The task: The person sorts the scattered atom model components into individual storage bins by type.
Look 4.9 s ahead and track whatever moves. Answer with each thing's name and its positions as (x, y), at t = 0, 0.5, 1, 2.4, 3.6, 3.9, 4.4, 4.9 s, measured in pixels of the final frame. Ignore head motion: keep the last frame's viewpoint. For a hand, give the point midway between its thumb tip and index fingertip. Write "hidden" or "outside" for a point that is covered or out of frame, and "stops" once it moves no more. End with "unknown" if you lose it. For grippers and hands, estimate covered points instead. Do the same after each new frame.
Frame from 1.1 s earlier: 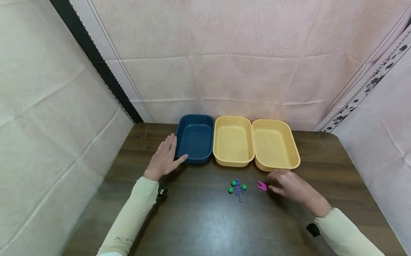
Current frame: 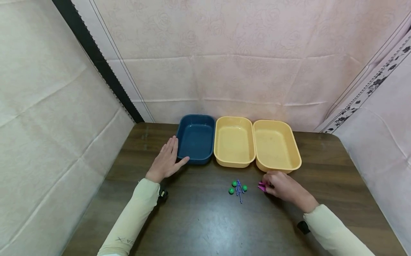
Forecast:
pink teardrop-shaped model piece: (263, 184) (263, 182) (262, 171) (222, 138) (199, 142) (200, 151) stops
right hand: (264, 188) (265, 186) (262, 176) (221, 141) (198, 146) (200, 141) (212, 138) (232, 143)

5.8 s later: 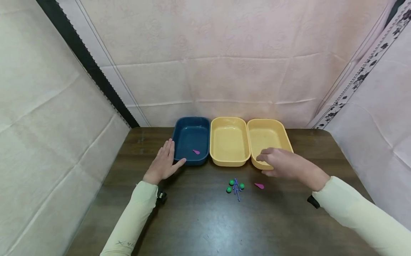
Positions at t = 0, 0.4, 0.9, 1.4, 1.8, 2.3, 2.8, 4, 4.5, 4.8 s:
pink teardrop-shaped model piece: (259, 186) (259, 186) (259, 186) (260, 186) (258, 187) (256, 184) (253, 174) (216, 145) (203, 141) (199, 142)
right hand: (259, 167) (261, 182) (261, 189) (260, 189) (261, 190) (258, 187) (253, 178) (215, 149) (201, 145) (196, 145)

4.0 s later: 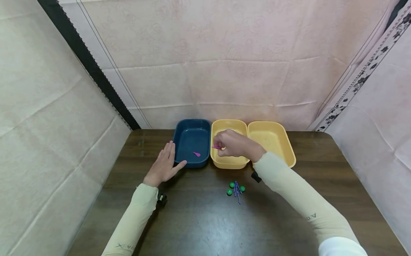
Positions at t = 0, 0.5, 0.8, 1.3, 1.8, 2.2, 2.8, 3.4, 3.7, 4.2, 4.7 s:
pink teardrop-shaped model piece: (217, 147) (203, 143) (199, 144) (195, 157) stops
right hand: (216, 151) (201, 147) (197, 147) (196, 144) (206, 144) (221, 150) (238, 163) (242, 179) (242, 185) (241, 190) (244, 185)

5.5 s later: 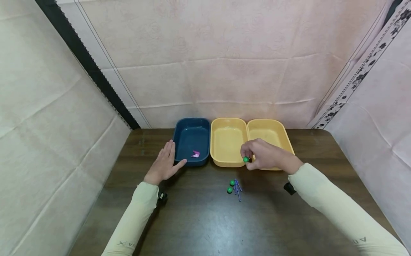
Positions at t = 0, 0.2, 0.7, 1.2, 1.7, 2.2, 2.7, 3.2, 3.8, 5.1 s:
green atom ball: (246, 159) (245, 154) (242, 144) (240, 144) (218, 154) stops
green atom ball: (229, 190) (229, 190) (229, 190) (229, 190) (229, 190) (229, 190) (229, 190) (229, 190) (230, 190) (239, 160)
right hand: (245, 163) (244, 157) (242, 147) (238, 147) (234, 141) (236, 147) (236, 163) (231, 184) (229, 194) (239, 165)

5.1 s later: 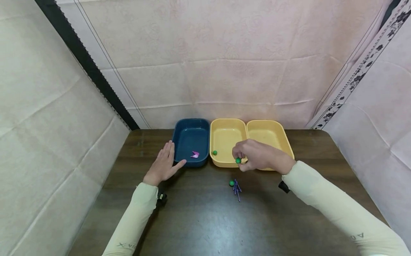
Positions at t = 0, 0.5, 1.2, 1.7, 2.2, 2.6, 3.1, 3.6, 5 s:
green atom ball: (238, 161) (236, 145) (233, 145) (236, 154) (236, 154) (236, 154) hidden hidden hidden
green atom ball: (231, 183) (231, 183) (231, 183) (231, 183) (231, 183) (231, 183) (231, 183) (232, 183) (236, 155)
right hand: (238, 165) (235, 149) (231, 148) (230, 144) (234, 150) (235, 159) (232, 177) (230, 184) (235, 159)

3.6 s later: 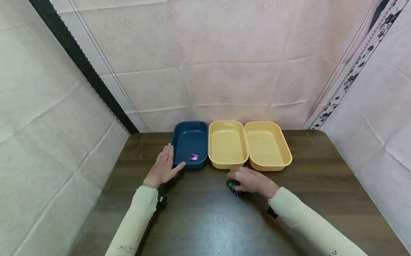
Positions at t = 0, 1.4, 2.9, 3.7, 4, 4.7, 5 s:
green atom ball: (231, 184) (234, 156) (229, 153) stops
purple bond stick: (238, 186) (238, 186) (238, 186) (238, 186) (240, 185) (240, 181) (244, 180)
right hand: (229, 185) (233, 159) (238, 156) (242, 183) (242, 188) (247, 185) (249, 184)

